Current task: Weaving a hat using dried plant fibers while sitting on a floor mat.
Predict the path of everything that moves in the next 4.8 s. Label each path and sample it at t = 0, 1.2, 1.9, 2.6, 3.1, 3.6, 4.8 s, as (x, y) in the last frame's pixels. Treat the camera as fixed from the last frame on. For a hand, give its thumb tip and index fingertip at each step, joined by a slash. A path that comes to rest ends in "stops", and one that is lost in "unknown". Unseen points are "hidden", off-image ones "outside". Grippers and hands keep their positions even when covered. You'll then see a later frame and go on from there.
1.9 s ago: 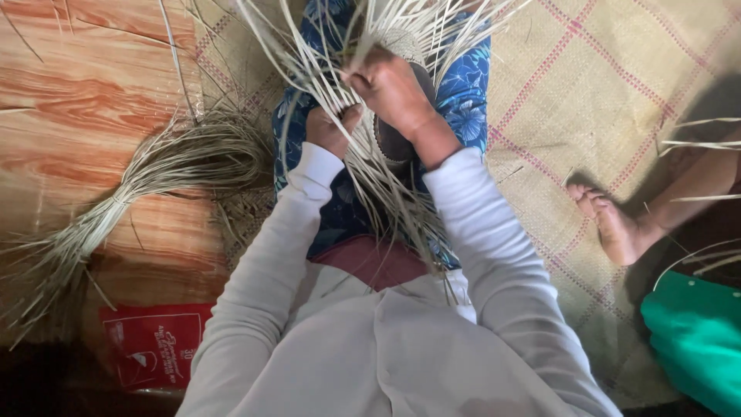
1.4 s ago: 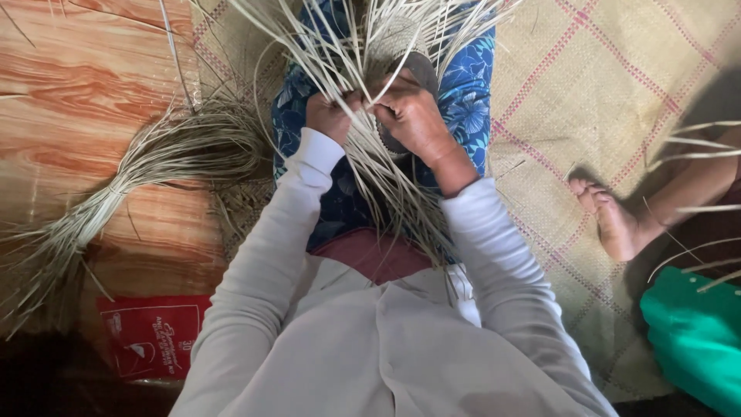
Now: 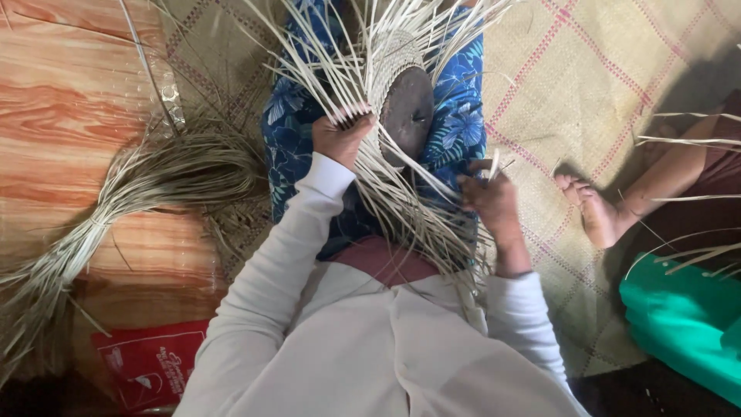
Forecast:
partly woven straw hat on a dark round mold: (397, 93) (393, 81) (400, 76) (396, 78) (393, 78) (396, 79) (402, 79)
left hand: (374, 119)/(364, 114) (369, 119)/(362, 103) (321, 76)/(355, 85) (369, 136)/(345, 121) (341, 132)/(326, 121) (347, 140)/(340, 123) (349, 132)/(345, 120)
right hand: (462, 180)/(477, 163) (366, 88)/(364, 88) (408, 99)/(398, 98) (420, 96)/(414, 113) (415, 99)/(412, 118) (448, 14)/(440, 18) (448, 70)/(457, 54)

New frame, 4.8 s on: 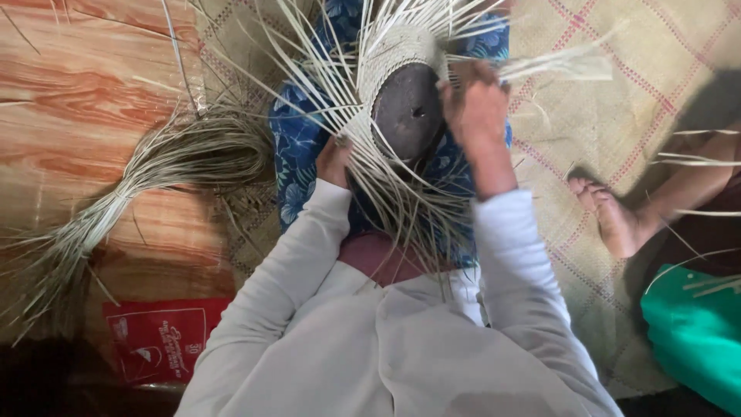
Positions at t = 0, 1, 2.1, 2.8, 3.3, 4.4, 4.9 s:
left hand: (350, 143)/(347, 131) (360, 151)/(362, 140) (341, 104)/(332, 77) (345, 136)/(353, 129) (353, 134)/(342, 136) (335, 135)/(338, 135) (334, 139)/(335, 137)
right hand: (445, 84)/(455, 69) (430, 112)/(423, 130) (378, 202)/(379, 187) (362, 114)/(352, 106) (319, 177)/(311, 187) (390, 148)/(382, 98) (331, 129)/(332, 127)

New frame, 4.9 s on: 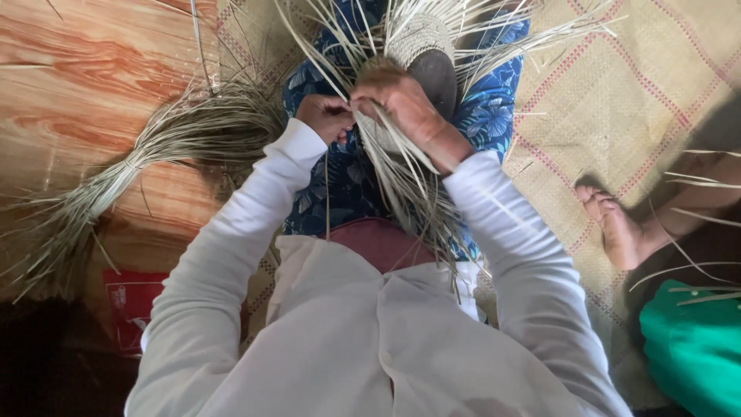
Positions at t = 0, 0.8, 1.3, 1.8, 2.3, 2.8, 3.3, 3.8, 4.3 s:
left hand: (353, 119)/(354, 117) (353, 113)/(354, 107) (355, 114)/(358, 108) (358, 111)/(354, 105) (361, 112)/(356, 107) (360, 109)/(358, 103) (365, 109)/(361, 94) (362, 115)/(360, 101) (369, 111)/(369, 110)
right hand: (353, 107)/(354, 104) (358, 98)/(354, 90) (340, 85)/(344, 80) (371, 112)/(368, 98) (353, 91)/(350, 82) (371, 105)/(368, 100) (367, 104)/(357, 98) (380, 104)/(370, 95) (376, 92)/(368, 94)

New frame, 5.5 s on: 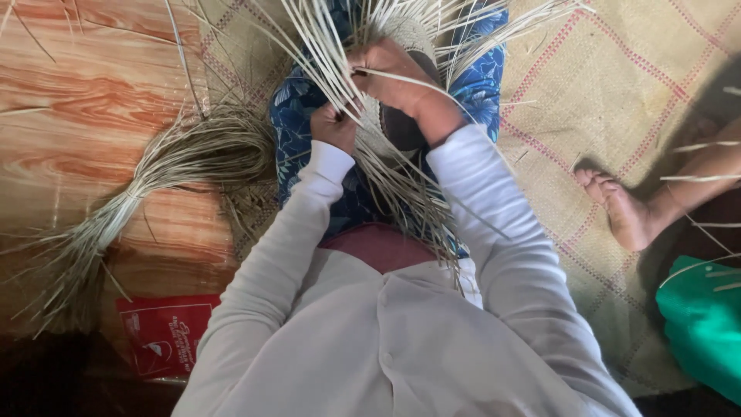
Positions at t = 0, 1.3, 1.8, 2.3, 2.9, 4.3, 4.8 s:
left hand: (357, 105)/(356, 97) (357, 104)/(353, 93) (361, 102)/(362, 105) (366, 89)/(358, 99) (366, 98)/(362, 94) (369, 77)/(359, 81) (369, 87)/(361, 89)
right hand: (355, 81)/(341, 77) (369, 93)/(356, 93) (351, 59)/(355, 68) (387, 179)/(386, 190) (404, 97)/(383, 92) (497, 145)/(495, 136) (482, 158)/(475, 149)

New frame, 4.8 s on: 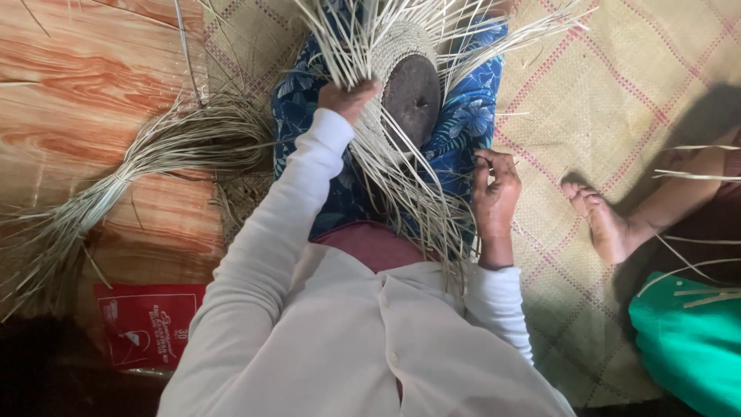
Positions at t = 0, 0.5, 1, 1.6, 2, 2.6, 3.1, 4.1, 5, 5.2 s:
tied bundle of dried fibers: (139, 162) (139, 162) (139, 162) (88, 188) (52, 181) (11, 190) (14, 181) (23, 178) (45, 169) (51, 168)
left hand: (374, 88)/(365, 90) (340, 39)/(326, 50) unknown
right hand: (482, 164)/(476, 155) (372, 189)/(400, 152) (419, 202)/(431, 172) (470, 193)/(471, 185) (526, 187)/(524, 173) (234, 177)/(209, 165) (204, 169)/(190, 164) (204, 189)/(191, 173) (193, 198)/(179, 184) (193, 196)/(181, 185)

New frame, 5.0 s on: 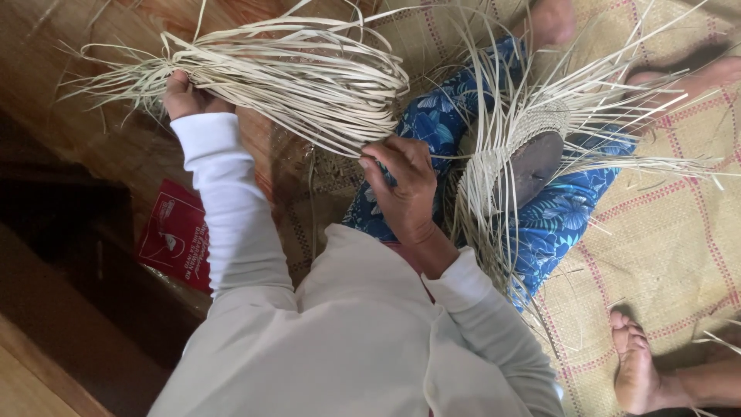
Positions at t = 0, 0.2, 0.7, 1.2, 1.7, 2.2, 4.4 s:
tied bundle of dried fibers: (241, 76) (244, 78) (247, 75) (252, 72) (231, 81) (291, 102) (291, 102)
single dried fiber strand: hidden hidden (317, 135) (322, 135) outside (546, 210) (459, 176)
left hand: (184, 76)/(184, 69) (186, 76)/(187, 68) (189, 73)/(192, 63) (209, 67)/(207, 61) (190, 93)/(205, 72) (517, 203)/(537, 190) (438, 204)/(436, 213)
right hand: (360, 163)/(364, 148) (360, 161)/(363, 149) (365, 164)/(366, 154) (360, 154)/(363, 146) outside (597, 207)/(580, 200) (495, 218)/(484, 208)

